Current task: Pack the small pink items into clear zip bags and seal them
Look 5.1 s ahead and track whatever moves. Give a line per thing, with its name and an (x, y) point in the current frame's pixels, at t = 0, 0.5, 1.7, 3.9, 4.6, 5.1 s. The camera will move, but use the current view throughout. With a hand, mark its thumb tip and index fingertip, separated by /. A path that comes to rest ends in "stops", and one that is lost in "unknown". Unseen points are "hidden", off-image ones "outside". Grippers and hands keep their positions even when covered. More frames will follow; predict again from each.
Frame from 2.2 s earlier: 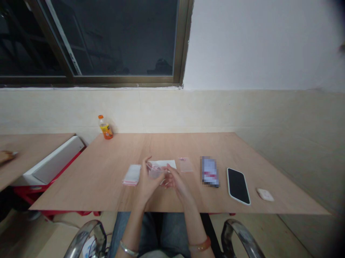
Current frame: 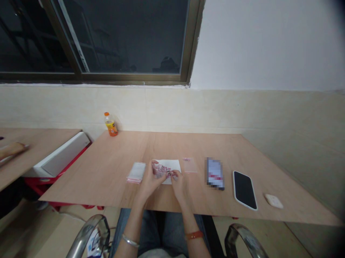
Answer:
left hand: (165, 174)/(159, 165) (166, 180)/(165, 167) (163, 173)/(160, 164) (167, 180)/(163, 171) (168, 183)/(165, 172) (165, 180)/(163, 171)
right hand: (172, 175)/(171, 172) (173, 167)/(174, 162) (171, 166)/(166, 162) (169, 178)/(168, 178) (168, 168)/(166, 169) (169, 177)/(167, 176)

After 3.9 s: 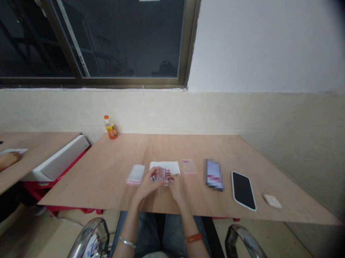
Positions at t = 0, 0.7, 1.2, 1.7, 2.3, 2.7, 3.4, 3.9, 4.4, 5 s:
right hand: (168, 179)/(168, 180) (167, 170)/(165, 170) (168, 179)/(166, 177) (167, 177)/(166, 179) (166, 170)/(163, 169) (166, 179)/(163, 176) (168, 170)/(166, 171) (171, 171)/(169, 167) (173, 177)/(169, 172) (173, 168)/(171, 165)

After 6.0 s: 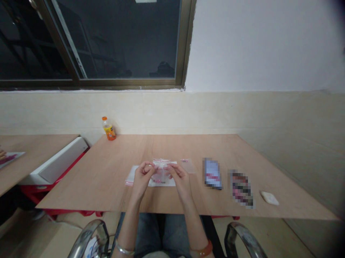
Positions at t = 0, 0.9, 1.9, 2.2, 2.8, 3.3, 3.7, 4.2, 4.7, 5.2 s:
clear zip bag: (162, 172) (166, 174) (167, 177) (167, 177) (167, 178) (168, 177) (170, 175) (179, 177) (189, 167) (187, 166)
left hand: (157, 168)/(154, 168) (163, 168)/(163, 169) (164, 169)/(166, 170) (163, 169)/(163, 171) (164, 169)/(163, 172) (165, 169)/(164, 172) (165, 168)/(164, 174) (177, 174)/(177, 173) (186, 177)/(191, 177) (183, 177)/(188, 176)
right hand: (170, 167)/(168, 165) (174, 167)/(173, 169) (167, 171)/(165, 170) (168, 170)/(167, 169) (168, 170)/(167, 170) (172, 168)/(170, 169) (177, 167)/(171, 168) (186, 173)/(184, 172) (196, 177)/(189, 171) (190, 179)/(185, 172)

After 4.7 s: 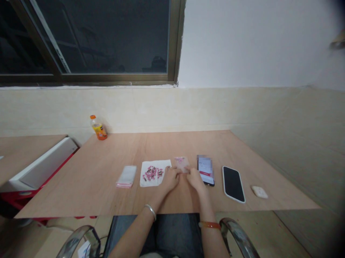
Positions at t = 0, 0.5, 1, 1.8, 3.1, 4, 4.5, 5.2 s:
clear zip bag: hidden hidden (126, 176) (127, 168) (144, 165) (155, 176) (153, 180) (145, 176)
left hand: (179, 175)/(185, 175) (176, 176)/(182, 174) (148, 167)/(148, 164) (124, 172)/(119, 167) (147, 171)/(148, 166) (151, 182)/(159, 171) (151, 188)/(156, 171) (150, 181)/(149, 169)
right hand: (189, 175)/(183, 169) (184, 177)/(178, 170) (180, 172)/(176, 166) (148, 175)/(144, 174) (151, 169)/(147, 171) (155, 179)/(151, 173) (150, 182)/(146, 177) (156, 172)/(154, 171)

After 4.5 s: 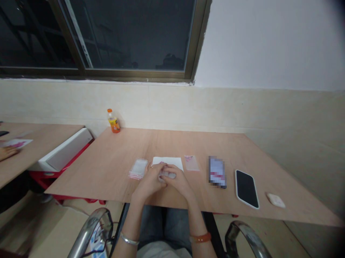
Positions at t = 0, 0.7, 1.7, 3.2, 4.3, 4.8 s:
clear zip bag: (167, 174) (159, 170) (157, 168) (159, 168) (161, 171) (162, 171)
left hand: (163, 182)/(169, 166) (163, 175)/(162, 163) (162, 170)/(158, 160) (165, 168)/(162, 161) (166, 170)/(163, 163) (167, 174)/(165, 165)
right hand: (163, 176)/(160, 171) (170, 167)/(167, 166) (171, 169)/(169, 170) (175, 168)/(174, 169) (166, 173)/(166, 172) (171, 164)/(170, 166)

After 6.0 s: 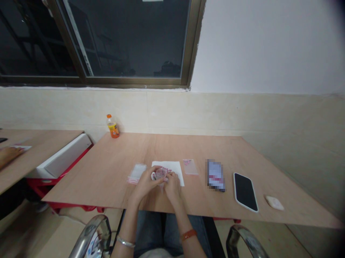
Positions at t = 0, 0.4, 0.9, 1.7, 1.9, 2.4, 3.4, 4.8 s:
right hand: (166, 178)/(163, 177) (166, 179)/(163, 178) (167, 169)/(166, 169) (172, 173)/(169, 171) (171, 177)/(168, 175) (171, 178)/(168, 176) (169, 176)/(167, 176) (169, 175)/(168, 175)

